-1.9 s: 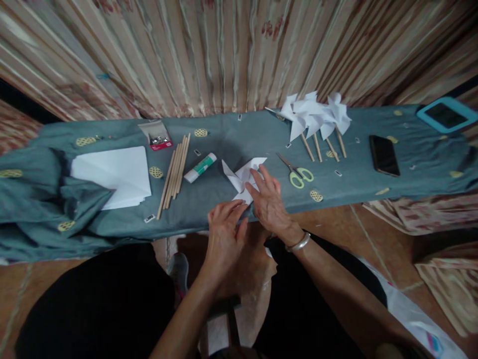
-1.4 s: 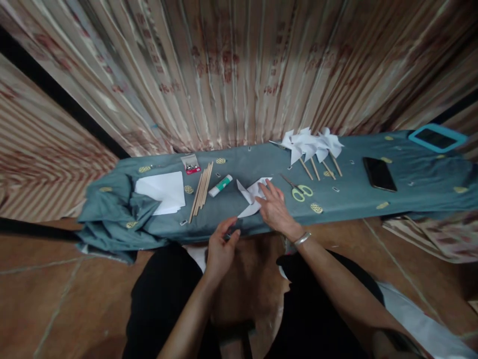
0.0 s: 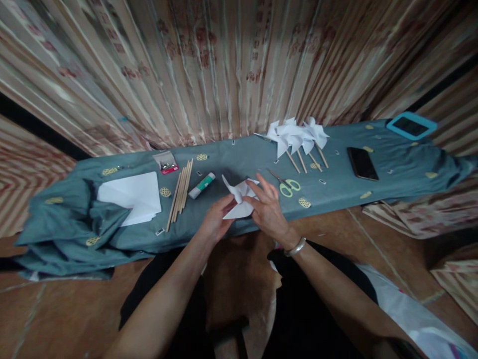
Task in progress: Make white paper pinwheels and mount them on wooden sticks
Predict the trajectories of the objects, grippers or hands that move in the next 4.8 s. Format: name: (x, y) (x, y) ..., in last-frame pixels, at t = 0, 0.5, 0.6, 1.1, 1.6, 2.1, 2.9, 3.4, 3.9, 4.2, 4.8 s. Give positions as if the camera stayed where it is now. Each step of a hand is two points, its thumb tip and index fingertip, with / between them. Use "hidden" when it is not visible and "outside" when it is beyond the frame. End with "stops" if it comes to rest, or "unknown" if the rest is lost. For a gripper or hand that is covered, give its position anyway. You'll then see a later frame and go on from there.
white paper pinwheel without a stick: (239, 197) (234, 195) (232, 195) (231, 193) (236, 194) (237, 192) (238, 192) (227, 189) (230, 189) (232, 187) (233, 187)
left hand: (235, 195)/(240, 195) (241, 199)/(239, 193) (240, 198)/(237, 193) (238, 195)/(236, 191) (242, 195)/(239, 194) (240, 196)/(237, 193) (237, 193)/(232, 190) (228, 190)/(224, 188) (230, 191)/(226, 188) (233, 191)/(228, 188) (235, 192)/(231, 189)
right hand: (256, 204)/(241, 199) (248, 212)/(236, 197) (245, 214)/(235, 196) (245, 217)/(235, 195) (245, 219)/(237, 194) (243, 219)/(236, 196) (256, 188)/(264, 169) (252, 206)/(240, 205) (241, 204)/(240, 206) (240, 199)/(241, 201) (238, 197)/(241, 200)

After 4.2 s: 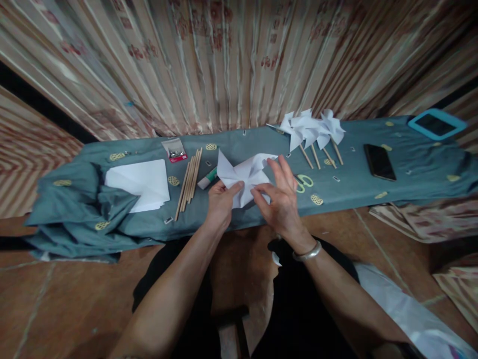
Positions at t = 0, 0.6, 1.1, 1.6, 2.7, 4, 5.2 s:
white paper pinwheel without a stick: (246, 178) (246, 178) (246, 179) (246, 178) (210, 174) (37, 183) (39, 183)
small metal thumbtack: (134, 152) (134, 152) (134, 152) (134, 152) hidden hidden (114, 153)
left hand: (247, 182)/(241, 179) (249, 183)/(244, 180) (250, 186)/(244, 181) (250, 185)/(244, 180) (214, 178)/(209, 176) (48, 187)/(33, 183) (47, 187)/(37, 183)
right hand: (253, 191)/(253, 193) (251, 189)/(254, 193) (253, 189)/(253, 194) (252, 189)/(253, 194) (260, 186)/(257, 178) (174, 155)/(176, 154) (132, 160)/(134, 155)

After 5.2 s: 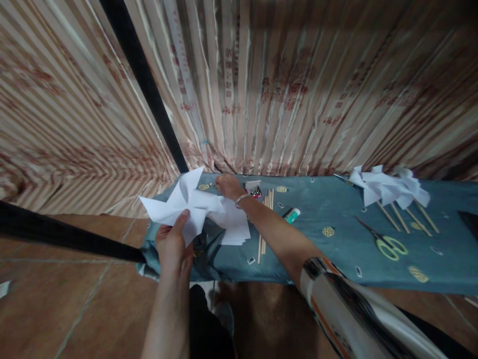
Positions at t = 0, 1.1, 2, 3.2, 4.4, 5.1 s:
white paper pinwheel without a stick: (184, 206) (280, 203) (305, 206) (323, 214) (339, 225) (338, 224)
small metal thumbtack: (217, 184) (347, 236) (346, 237) (361, 237) (396, 249) (396, 249)
left hand: (188, 211)/(183, 206) (291, 208)/(277, 202) (312, 212)/(300, 207) (326, 221)/(315, 214) (339, 230)/(337, 228) (342, 232)/(339, 229)
right hand: (215, 188)/(216, 183) (328, 234)/(320, 232) (326, 236)/(318, 236) (341, 237)/(329, 234) (349, 236)/(343, 235) (348, 237)/(345, 235)

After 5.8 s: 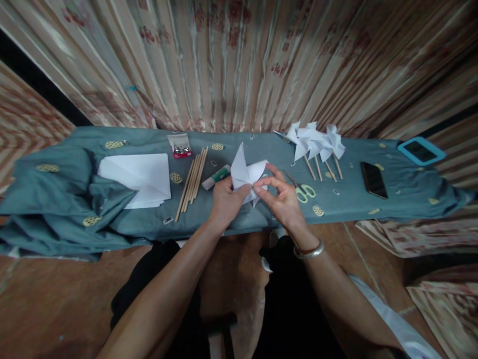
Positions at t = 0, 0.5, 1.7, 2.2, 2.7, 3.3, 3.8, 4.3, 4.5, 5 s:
white paper pinwheel without a stick: (249, 178) (247, 179) (254, 185) (256, 185) (256, 186) (253, 185) stops
left hand: (251, 185)/(251, 181) (256, 187)/(252, 182) (261, 186)/(253, 183) (260, 187)/(252, 186) (259, 188)/(251, 186) (256, 188)/(249, 186) (257, 188)/(250, 185) (259, 186)/(251, 184) (260, 187)/(251, 184) (256, 184)/(248, 181)
right hand: (255, 188)/(254, 187) (255, 188)/(255, 188) (261, 186)/(256, 187) (257, 190)/(256, 187) (258, 191)/(257, 189) (255, 191)/(254, 187) (257, 189)/(255, 187) (257, 188)/(256, 186) (257, 188)/(256, 187) (270, 186)/(263, 184)

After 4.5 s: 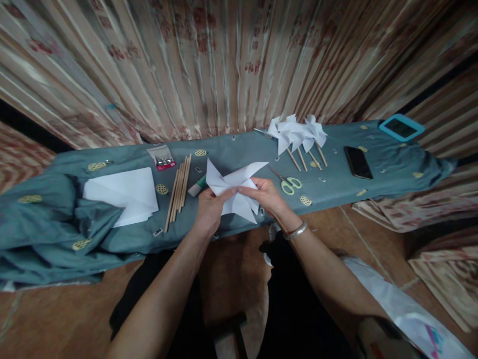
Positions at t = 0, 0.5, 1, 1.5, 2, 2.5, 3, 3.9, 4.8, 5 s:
white paper pinwheel without a stick: (235, 187) (233, 187) (232, 189) (233, 188) (232, 187) (222, 182) (221, 182) (229, 184) stops
left hand: (239, 189)/(233, 186) (236, 186)/(230, 184) (239, 190)/(233, 187) (240, 189)/(234, 188) (239, 188)/(233, 187) (227, 182)/(220, 180) (225, 182)/(219, 179) (233, 184)/(227, 182) stops
right hand: (237, 190)/(239, 188) (249, 186)/(243, 185) (237, 193)/(233, 193) (238, 194)/(236, 196) (241, 191)/(238, 195) (262, 191)/(259, 192) (258, 192)/(248, 185) (237, 195)/(235, 198) stops

